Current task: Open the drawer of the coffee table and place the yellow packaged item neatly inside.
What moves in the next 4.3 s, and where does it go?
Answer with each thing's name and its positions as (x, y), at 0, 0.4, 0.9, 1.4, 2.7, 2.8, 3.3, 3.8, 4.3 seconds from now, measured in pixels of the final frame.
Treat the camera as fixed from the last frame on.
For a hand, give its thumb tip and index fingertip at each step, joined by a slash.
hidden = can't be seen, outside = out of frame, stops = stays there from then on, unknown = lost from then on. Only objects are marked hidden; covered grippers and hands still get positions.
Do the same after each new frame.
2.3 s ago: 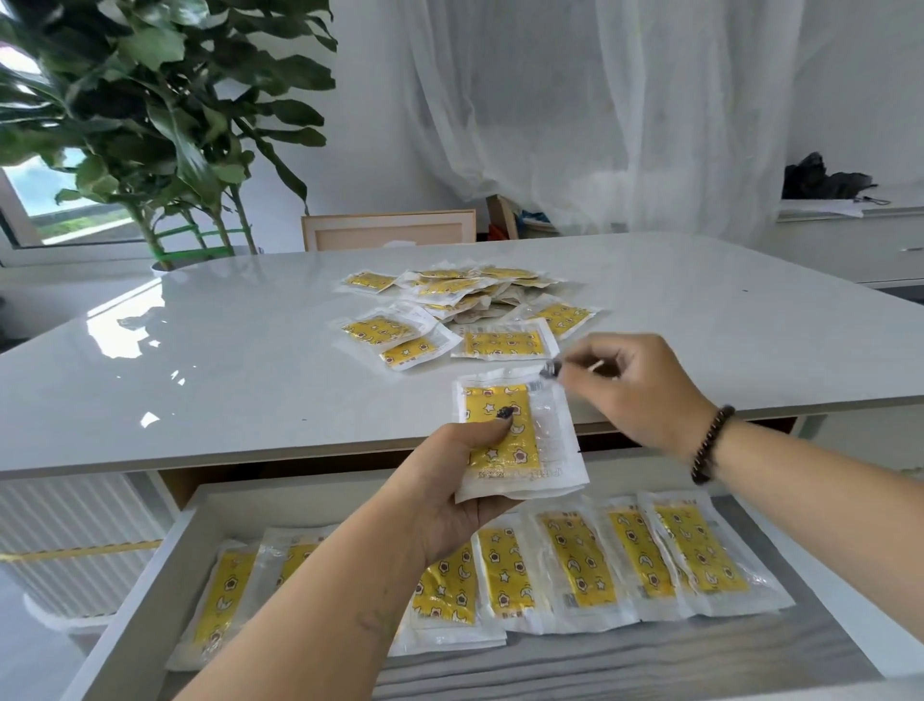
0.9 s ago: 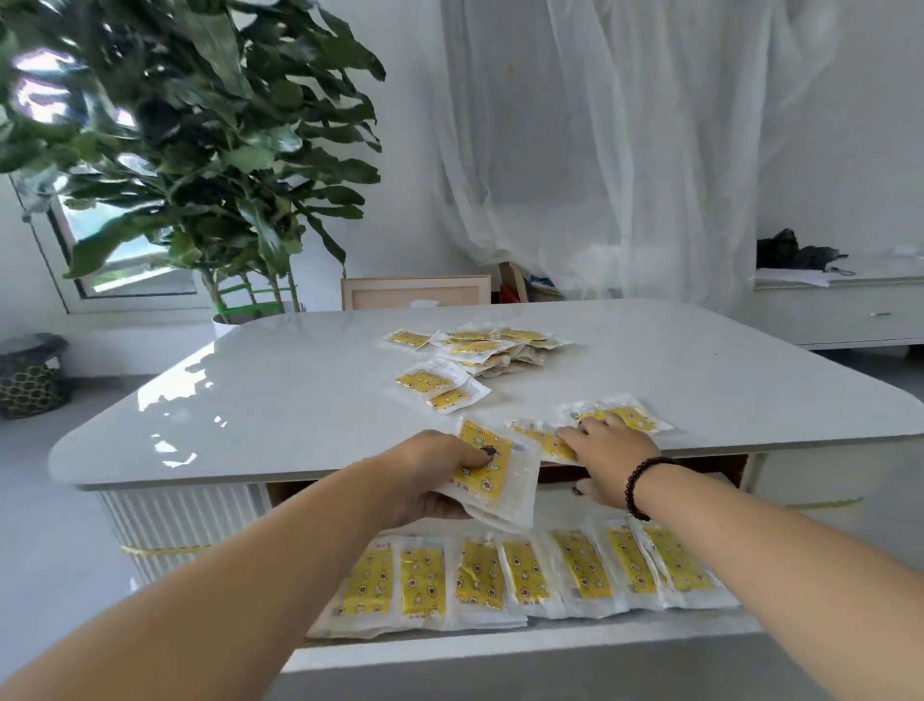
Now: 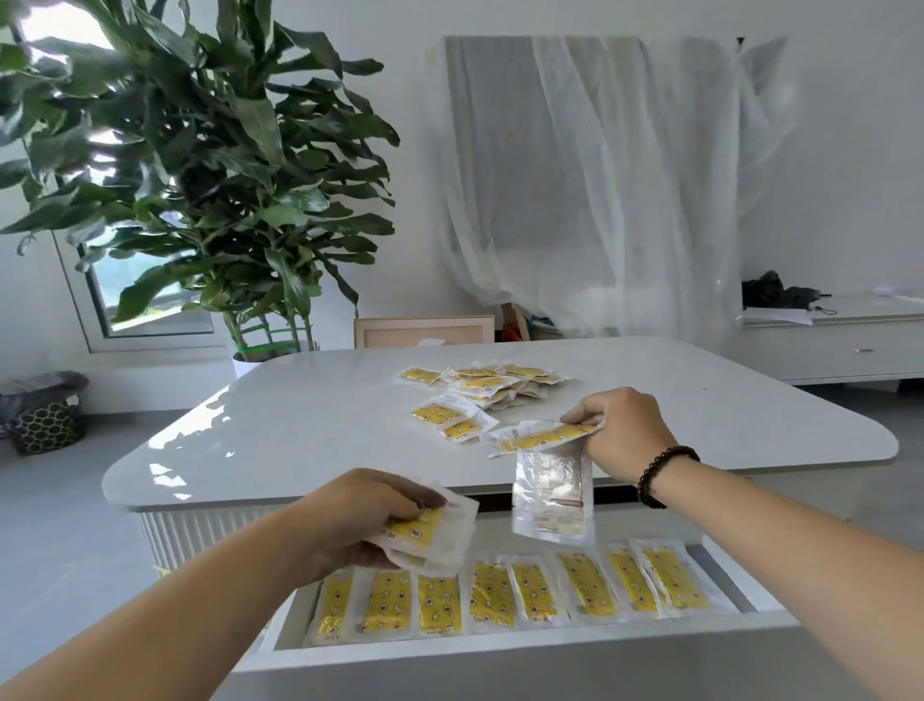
stack of yellow packets: (424, 528) (471, 557) (426, 536) (437, 535) (460, 555) (461, 557) (485, 523) (502, 539) (471, 535)
yellow packet: (546, 437) (492, 492) (477, 486) (466, 494) (484, 489) (484, 491) (500, 452) (606, 448) (705, 549)
yellow packet: (553, 491) (535, 512) (544, 511) (470, 464) (488, 462) (489, 464) (518, 432) (610, 450) (708, 552)
left hand: (412, 517)/(444, 516) (465, 471)/(490, 532) (427, 481)/(442, 506) (427, 473)/(450, 501) (453, 480)/(474, 500) (454, 483)/(471, 503) (461, 457)/(478, 482) (502, 540)/(523, 519) (476, 538)/(497, 512)
right hand: (585, 431)/(564, 422) (520, 471)/(504, 444) (566, 435)/(552, 399) (491, 472)/(476, 457) (502, 489)/(524, 462) (499, 496)/(524, 469) (501, 475)/(504, 446) (617, 436)/(622, 418) (713, 534)/(710, 533)

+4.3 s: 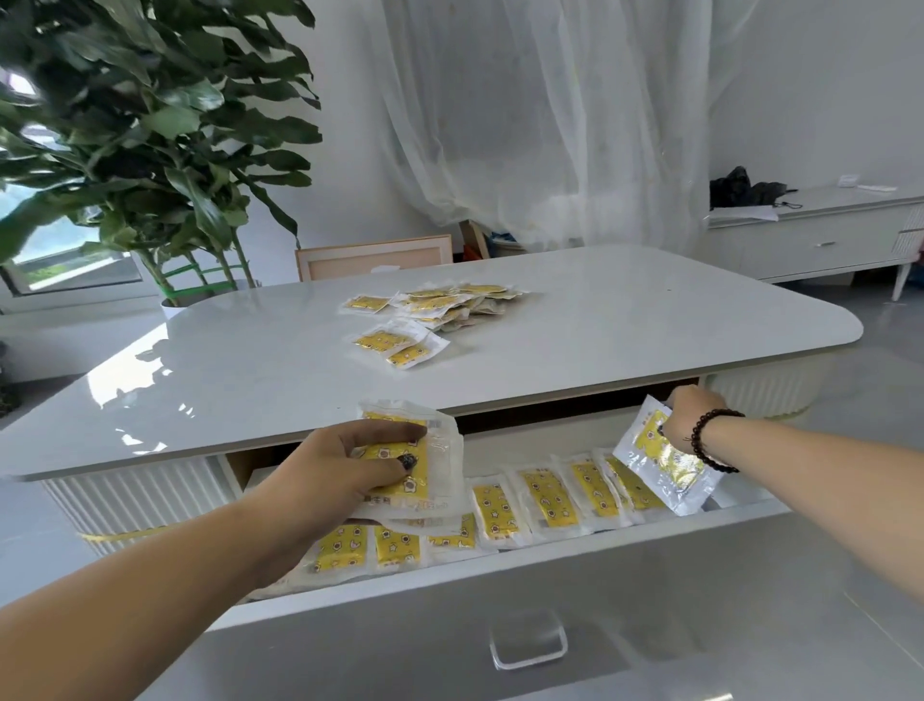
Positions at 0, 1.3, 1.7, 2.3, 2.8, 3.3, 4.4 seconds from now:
stack of yellow packets: (404, 465) (393, 480) (394, 484) (396, 488) (433, 461) (425, 415) (517, 491)
yellow packet: (667, 451) (660, 479) (660, 482) (657, 473) (680, 480) hidden hidden
left hand: (410, 468)/(433, 437) (399, 490)/(422, 460) (402, 493)/(425, 462) (406, 499)/(428, 470) (439, 482)/(398, 404) (428, 443)/(411, 412) (409, 480)/(417, 444)
right hand: (676, 435)/(673, 434) (664, 522)/(650, 465) (664, 511)/(652, 460) (671, 510)/(649, 457) (519, 398)/(524, 417) (424, 421)/(446, 413) (535, 471)/(546, 463)

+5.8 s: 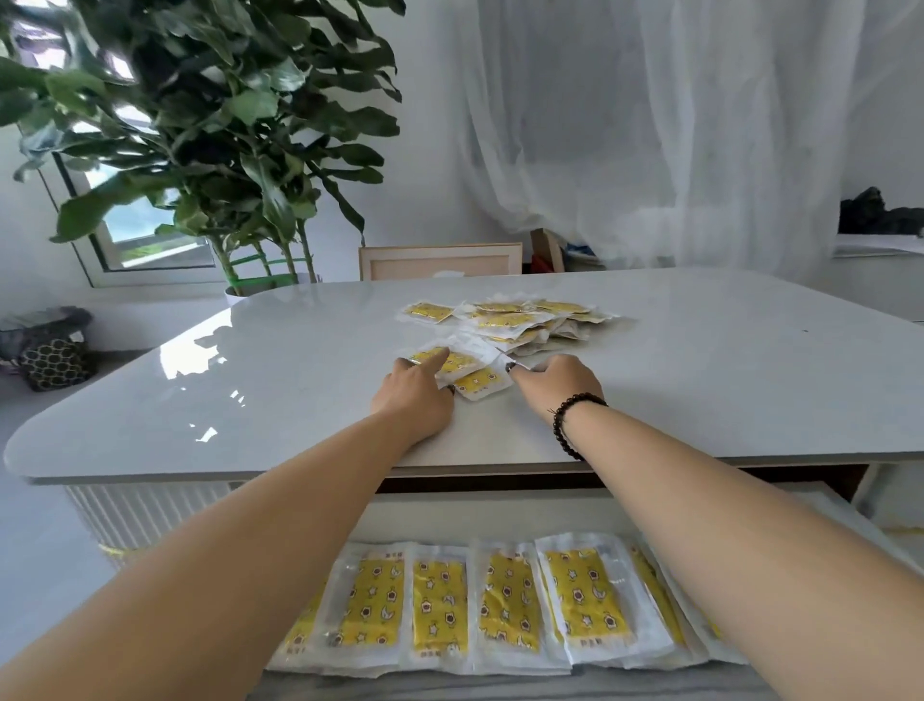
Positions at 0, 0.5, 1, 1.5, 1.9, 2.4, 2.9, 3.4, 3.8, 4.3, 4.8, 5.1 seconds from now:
yellow packet: (446, 360) (432, 353) (417, 347) (411, 354) (418, 346) (396, 346) (402, 348) (408, 380) (442, 442) (388, 645) (462, 663) (446, 658)
yellow packet: (481, 380) (504, 371) (514, 342) (460, 343) (430, 344) (411, 342) (417, 346) hidden hidden hidden hidden hidden
bunch of yellow packets: hidden hidden hidden hidden (486, 329) (488, 339) (484, 334) (503, 300) (548, 316) (563, 496) (570, 533) (569, 528)
left hand: (446, 384)/(447, 346) (409, 364)/(427, 353) (407, 371)/(417, 344) (419, 341)/(422, 354) (415, 365)/(406, 355) (398, 362)/(339, 335) (399, 365)/(351, 319) (400, 398)/(428, 383) (423, 373)/(479, 444) (429, 534)/(479, 566) (505, 560)/(547, 612) (511, 553)/(528, 603)
right hand: (513, 364)/(532, 396) (552, 352)/(548, 356) (551, 360)/(555, 327) (469, 371)/(479, 354) (437, 396)/(436, 381) (506, 349)/(498, 333) (536, 323)/(529, 324) (559, 256)/(548, 266) (572, 249)/(557, 242) (597, 328)/(580, 306) (576, 363)/(564, 326) (585, 361)/(550, 381)

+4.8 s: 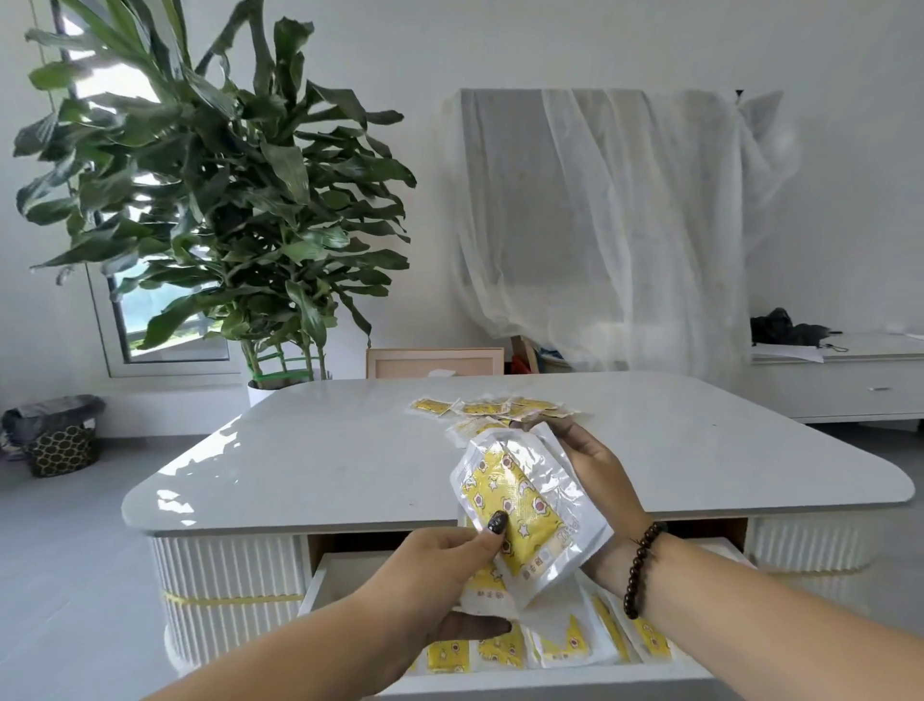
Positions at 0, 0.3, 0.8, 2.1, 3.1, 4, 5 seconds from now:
yellow packet: (484, 571) (477, 568) (460, 507) (494, 543) (425, 532) (405, 613) (412, 622)
bunch of yellow packets: (524, 506) (524, 504) (542, 499) (565, 557) (587, 542) (559, 622) (562, 617)
left hand: (500, 533)/(519, 559) (503, 528)/(511, 557) (481, 525)/(484, 521) (503, 557)/(461, 512) (419, 527)/(404, 520) (392, 619)/(391, 628) (407, 606)/(394, 602)
right hand: (531, 444)/(524, 428) (534, 444)/(519, 453) (544, 480)/(552, 464) (533, 481)/(547, 519) (592, 527)/(575, 500) (570, 609)/(544, 582) (579, 608)/(552, 579)

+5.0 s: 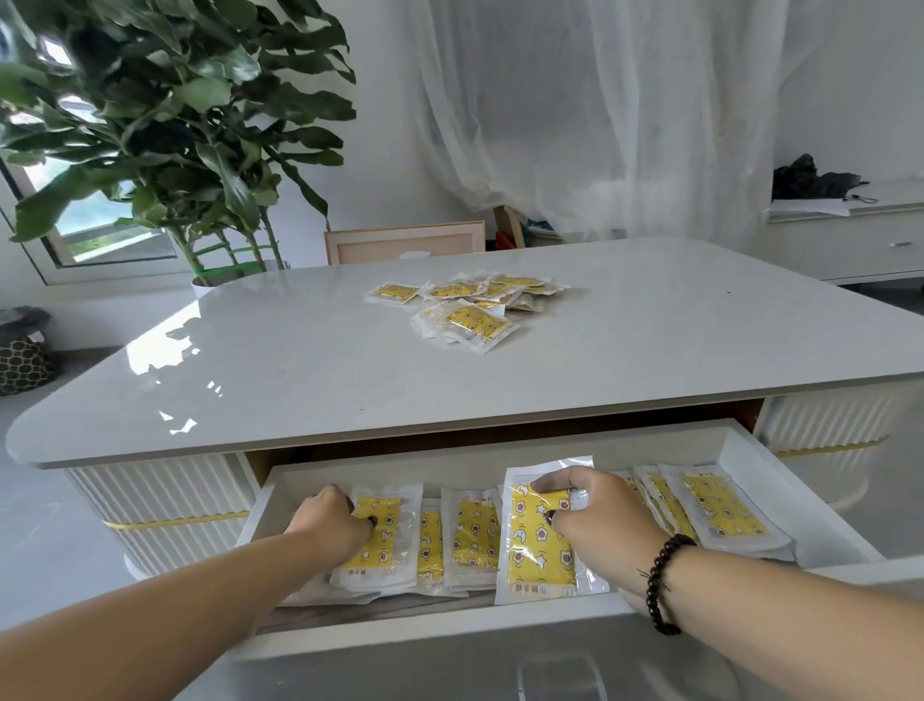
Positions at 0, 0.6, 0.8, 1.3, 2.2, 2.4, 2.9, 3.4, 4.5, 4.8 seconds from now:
bunch of yellow packets: (543, 535) (528, 453) (527, 449) (576, 431) (520, 508) (491, 516) (484, 521) stops
yellow packet: (476, 321) (476, 321) (476, 321) (476, 321) (476, 321) (476, 321) (476, 321) (476, 321) (513, 312) (512, 312)
left hand: (369, 518)/(353, 515) (471, 472)/(490, 477) (471, 464)/(483, 461) (471, 470)/(491, 471) (425, 490)/(448, 495) (425, 496)/(447, 499) (424, 441)/(446, 444) (438, 347)/(429, 326) (455, 344)/(404, 324) (418, 332)/(394, 311)
right hand: (564, 517)/(532, 487) (545, 446)/(534, 350) (520, 439)/(575, 370) (571, 437)/(591, 417) (529, 494)/(544, 478) (500, 496)/(513, 489) (511, 466)/(521, 466) (486, 396)/(492, 413) (520, 321)/(531, 309) (522, 317)/(528, 305)

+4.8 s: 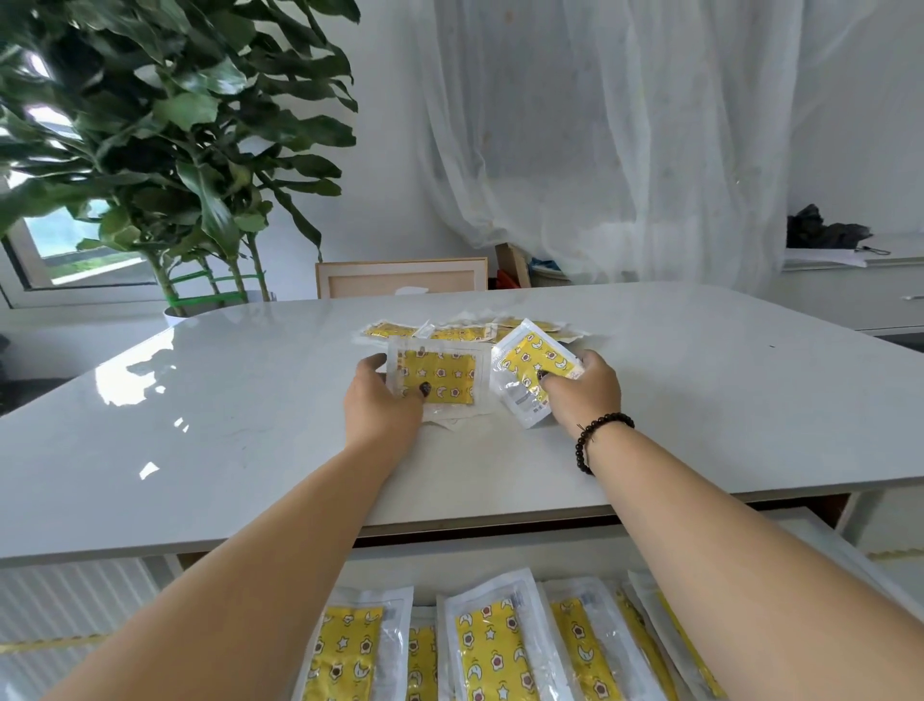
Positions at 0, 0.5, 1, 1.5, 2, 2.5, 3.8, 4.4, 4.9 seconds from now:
yellow packet: (536, 367) (526, 358) (521, 369) (522, 351) (558, 334) (565, 335) (648, 340) (615, 361) (580, 404)
yellow packet: (437, 377) (425, 360) (466, 384) (494, 380) (536, 364) (540, 363) (602, 361) (592, 383) (581, 435)
yellow packet: (448, 419) (448, 419) (451, 409) (454, 400) (458, 390) (421, 375) (512, 377) (490, 370) (445, 396)
yellow packet: (459, 332) (459, 332) (459, 332) (459, 332) (459, 332) (459, 332) (459, 332) (490, 333) (482, 349)
left hand: (416, 387)/(387, 359) (395, 377)/(389, 359) (431, 375)/(426, 369) (427, 364)/(408, 354) (449, 388)/(436, 385) (370, 348)/(369, 359) (487, 365)/(489, 365) (458, 344)/(462, 337) (400, 386)/(432, 378)
right hand: (544, 371)/(552, 358) (537, 367)/(556, 345) (510, 368)/(508, 361) (524, 371)/(531, 367) (580, 355)/(578, 355) (582, 359)/(581, 356) (659, 359)/(654, 365) (651, 374)/(686, 343) (594, 422)/(588, 416)

